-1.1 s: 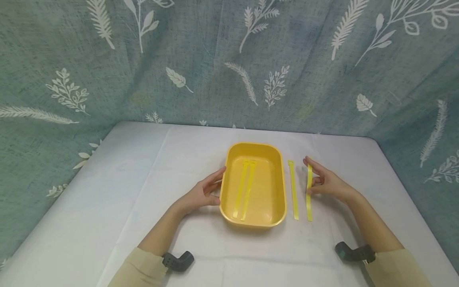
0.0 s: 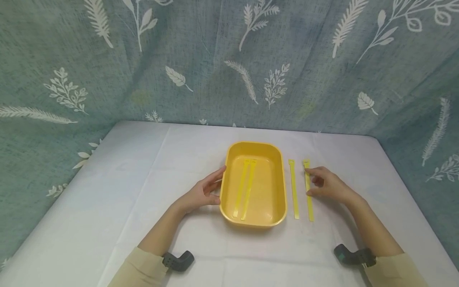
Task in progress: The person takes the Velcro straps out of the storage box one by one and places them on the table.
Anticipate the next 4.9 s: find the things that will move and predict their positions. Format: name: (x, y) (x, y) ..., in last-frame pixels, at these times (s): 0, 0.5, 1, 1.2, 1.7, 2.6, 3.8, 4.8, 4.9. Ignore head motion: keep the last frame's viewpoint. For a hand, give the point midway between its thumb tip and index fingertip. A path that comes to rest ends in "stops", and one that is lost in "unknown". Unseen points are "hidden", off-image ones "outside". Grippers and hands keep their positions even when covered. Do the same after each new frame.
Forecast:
right hand: (296, 181) (295, 182) (294, 179) (293, 174) (288, 162) (275, 146) (241, 146) (236, 162) (235, 162)

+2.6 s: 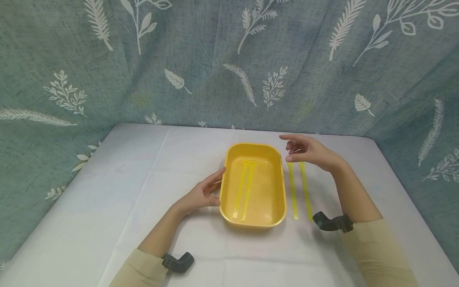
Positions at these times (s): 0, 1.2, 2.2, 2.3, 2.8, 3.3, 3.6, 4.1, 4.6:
yellow Velcro strap: (240, 190) (240, 190) (240, 190) (240, 190) (239, 190) (239, 190) (237, 189) (238, 187) (233, 182)
right hand: (274, 148) (240, 147) (235, 163) (234, 164) (231, 166) (230, 169) (229, 169) (228, 168) (225, 162)

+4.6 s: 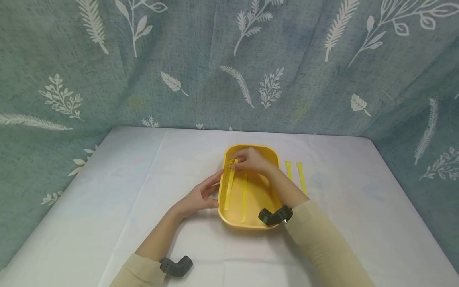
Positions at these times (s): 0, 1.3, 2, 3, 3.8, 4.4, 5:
yellow Velcro strap: (230, 183) (240, 169) (249, 163) (276, 163) (304, 174) (318, 186) (320, 196)
right hand: (222, 163) (228, 148) (237, 144) (263, 142) (290, 152) (303, 165) (304, 179)

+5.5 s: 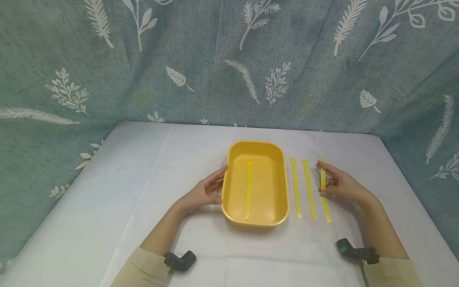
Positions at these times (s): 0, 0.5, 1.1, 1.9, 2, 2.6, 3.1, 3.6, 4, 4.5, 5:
right hand: (309, 177) (310, 182) (310, 179) (297, 169) (294, 167) (280, 152) (259, 144) (245, 150) (238, 158) (237, 163) (235, 166)

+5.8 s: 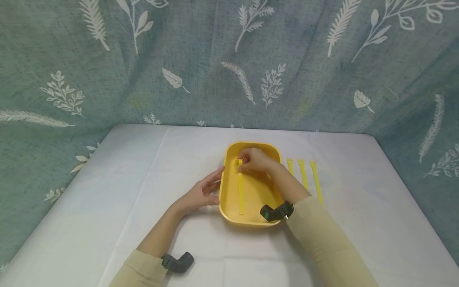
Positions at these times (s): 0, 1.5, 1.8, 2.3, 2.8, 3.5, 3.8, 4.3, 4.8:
yellow Velcro strap: (240, 187) (243, 173) (241, 176) (242, 173) (248, 168) (262, 163) (270, 162) (290, 164) (310, 166)
right hand: (230, 165) (227, 152) (226, 155) (228, 153) (234, 148) (249, 139) (259, 138) (281, 139) (300, 142)

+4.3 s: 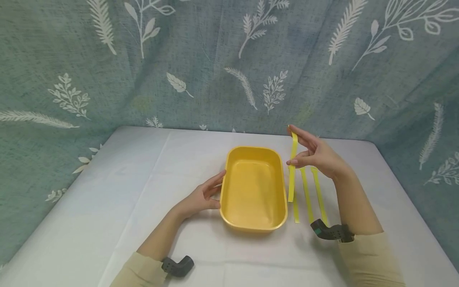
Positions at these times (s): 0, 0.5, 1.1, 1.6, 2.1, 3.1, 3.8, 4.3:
yellow Velcro strap: (292, 167) (312, 170) (332, 179) (339, 191) (337, 196) (331, 199) stops
right hand: (283, 143) (302, 146) (320, 157) (325, 169) (322, 176) (318, 180) (318, 183) (319, 187)

